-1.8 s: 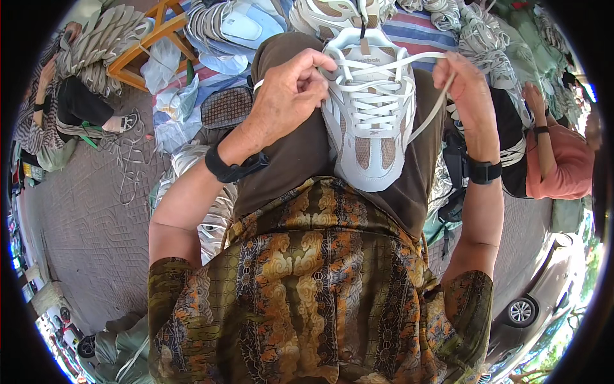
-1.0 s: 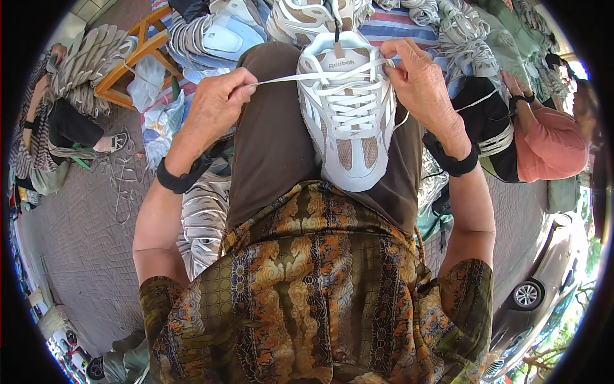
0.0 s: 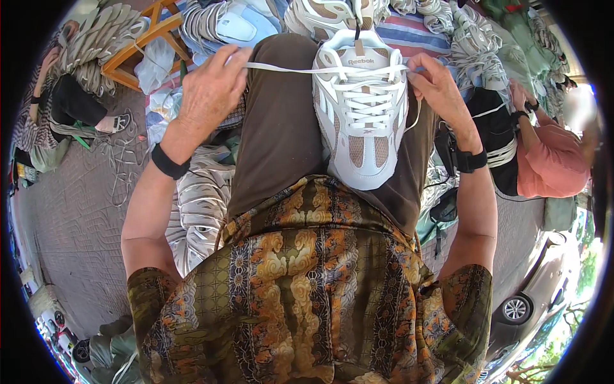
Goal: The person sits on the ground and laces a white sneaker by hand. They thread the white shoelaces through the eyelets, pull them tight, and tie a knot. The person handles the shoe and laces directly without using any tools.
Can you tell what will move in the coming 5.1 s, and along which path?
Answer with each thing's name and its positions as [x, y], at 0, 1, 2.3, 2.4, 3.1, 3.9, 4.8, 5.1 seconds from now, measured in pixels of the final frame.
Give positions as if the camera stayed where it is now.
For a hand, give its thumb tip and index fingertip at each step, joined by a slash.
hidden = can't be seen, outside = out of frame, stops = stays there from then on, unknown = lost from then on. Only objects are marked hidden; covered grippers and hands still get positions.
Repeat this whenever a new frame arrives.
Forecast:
white and beige sneaker upper: [362, 110] [362, 111] [357, 108] [356, 108] [361, 109] [362, 110] [334, 114] [336, 112]
white shoelace: [363, 79] [363, 79] [358, 82] [357, 82] [362, 82] [362, 82] [326, 88] [329, 87]
left hand: [245, 70]/[252, 53] [296, 77]/[304, 57] [188, 121]/[188, 119] [187, 122]/[188, 119] [230, 82]/[242, 71] [316, 71]/[327, 64] [285, 66]/[289, 69] [295, 65]/[298, 69]
right hand: [412, 72]/[409, 68] [436, 68]/[433, 61] [427, 79]/[425, 76] [416, 72]/[416, 72] [401, 67]/[407, 67] [400, 71]/[401, 71] [327, 63]/[328, 63] [324, 65]/[319, 64]

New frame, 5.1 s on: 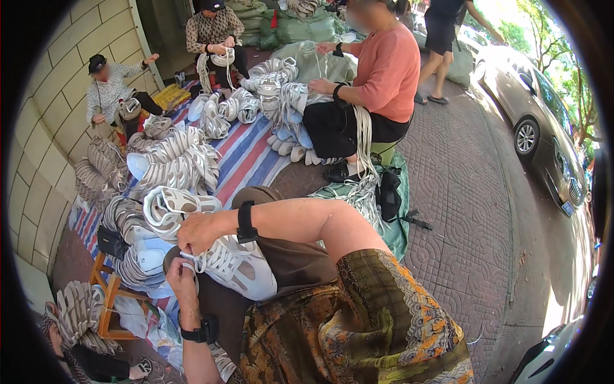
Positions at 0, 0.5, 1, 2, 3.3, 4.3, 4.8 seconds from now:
white and beige sneaker upper: [231, 265] [224, 255] [228, 258] [225, 260] [223, 260] [229, 255] [229, 255]
white shoelace: [213, 257] [217, 245] [220, 245] [218, 247] [217, 246] [221, 240] [221, 240]
left hand: [188, 264]/[190, 265] [181, 264]/[181, 262] [200, 274]/[195, 269] [198, 272]/[198, 267] [199, 273]/[199, 266] [204, 232]/[205, 228] [212, 227]/[212, 224]
right hand: [196, 251]/[195, 252] [210, 193]/[199, 188] [217, 182]/[210, 177] [203, 234]/[192, 233] [218, 237]/[219, 230] [224, 222]/[212, 221] [217, 220]/[223, 218]

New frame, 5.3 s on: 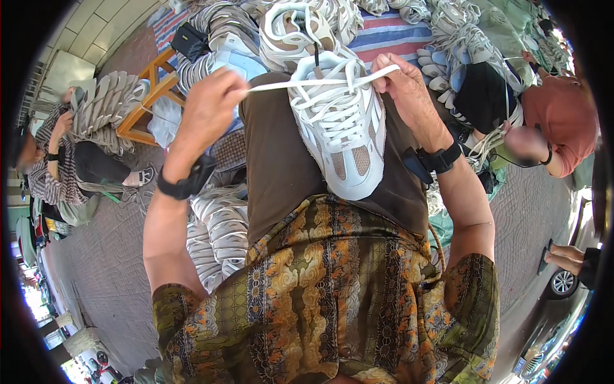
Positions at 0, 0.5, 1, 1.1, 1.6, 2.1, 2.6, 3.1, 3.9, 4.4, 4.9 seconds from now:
white and beige sneaker upper: [339, 125] [340, 125] [340, 124] [339, 124] [334, 124] [341, 123] [340, 122] [344, 104] [376, 46] [380, 45] [357, 43]
white shoelace: [336, 96] [338, 101] [335, 96] [334, 96] [334, 100] [337, 99] [334, 97] [328, 80] [353, 28] [354, 32] [330, 32]
white and beige sneaker upper: hidden hidden hidden hidden hidden hidden hidden [343, 176] [346, 132] [345, 122] [341, 120]
left hand: [242, 92]/[238, 92] [230, 126]/[231, 126] [233, 135]/[235, 137] [229, 136]/[231, 139] [174, 133]/[180, 138] [222, 134]/[223, 123] [277, 84]/[280, 74] [296, 61]/[303, 59] [318, 76]/[317, 70] [306, 131]/[306, 120] [319, 136]/[307, 124]
right hand: [383, 59]/[378, 79] [378, 100]/[377, 92] [362, 59]/[366, 58] [368, 64]/[371, 64] [366, 75]/[368, 74] [372, 85]/[372, 80] [391, 145]/[384, 106] [373, 105]/[367, 72] [408, 58]/[403, 48] [409, 53]/[401, 54] [382, 73]/[383, 67]

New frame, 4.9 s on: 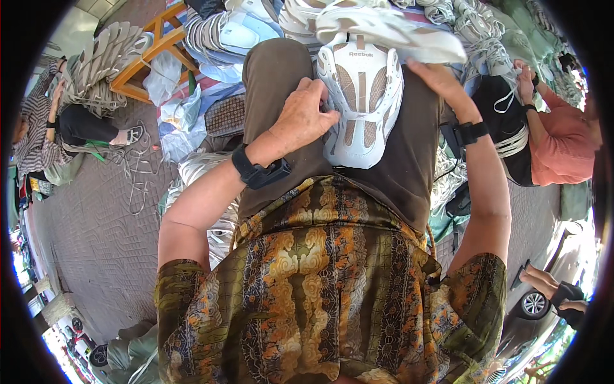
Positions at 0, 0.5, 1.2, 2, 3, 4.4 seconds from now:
white and beige sneaker upper: [389, 29] [376, 20] [359, 36] hidden [315, 44] [320, 52]
white shoelace: [363, 12] hidden hidden hidden [312, 24] [316, 30]
white and beige sneaker upper: [361, 101] [366, 100] [378, 93] [365, 93] [365, 100] [374, 107]
left hand: [334, 113]/[324, 98] [337, 116]/[331, 98] [322, 105]/[321, 85] [335, 59]/[335, 38] [361, 69]/[342, 53] [367, 83]/[355, 70]
right hand: [408, 64]/[408, 58] [409, 34]/[401, 44] [391, 44]/[386, 42] [401, 40]/[387, 38] [404, 46]/[390, 42] [391, 31]/[388, 42]

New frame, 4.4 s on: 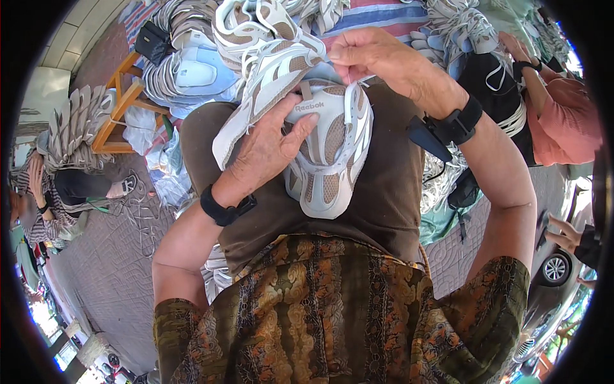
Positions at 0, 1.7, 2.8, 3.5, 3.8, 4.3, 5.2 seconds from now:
white and beige sneaker upper: [267, 88] [234, 83] [236, 84] [232, 110] stops
white and beige sneaker upper: [328, 146] [322, 137] [321, 135] [326, 133] [314, 138] [336, 142] [325, 140]
left hand: [316, 120]/[303, 104] [279, 91]/[274, 80] [216, 53]/[220, 58] [273, 104]/[277, 92] [276, 77]/[290, 75] [279, 96]/[286, 100] [297, 130]/[285, 98]
right hand: [328, 54]/[330, 65] [329, 72]/[326, 68] [324, 72]/[319, 62] [339, 79]/[326, 74] [318, 92]/[308, 81] [328, 84]/[314, 66] [332, 64]/[308, 68]

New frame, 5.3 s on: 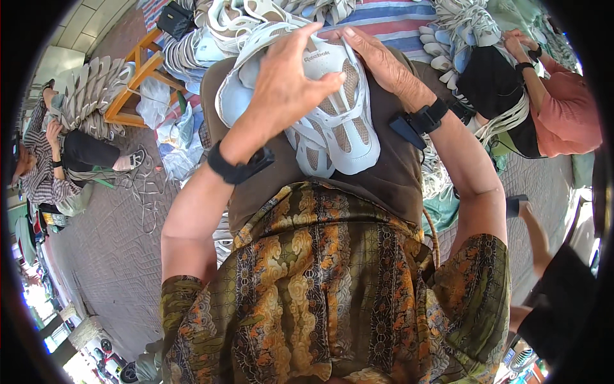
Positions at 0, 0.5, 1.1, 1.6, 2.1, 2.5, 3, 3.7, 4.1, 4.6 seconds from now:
white and beige sneaker upper: [340, 106] [341, 110] [332, 104] [334, 109] [336, 112] [339, 121] [334, 101] [338, 108] [335, 107] [332, 110]
left hand: [337, 77]/[320, 37] [344, 76]/[329, 41] [330, 63]/[320, 37] [310, 66]/[308, 42] [329, 101]/[333, 76] [330, 139]/[336, 123] [329, 53]/[320, 31] [340, 92]/[349, 72] [338, 97]/[344, 77] [331, 87]/[334, 67]
right hand: [346, 32]/[325, 37] [352, 49]/[333, 43] [355, 48]/[337, 39] [356, 64]/[354, 65] [367, 96]/[365, 88] [363, 104]/[356, 91] [380, 100]/[374, 91] [372, 89]/[365, 76] [341, 55]/[352, 45] [438, 110]/[433, 111]

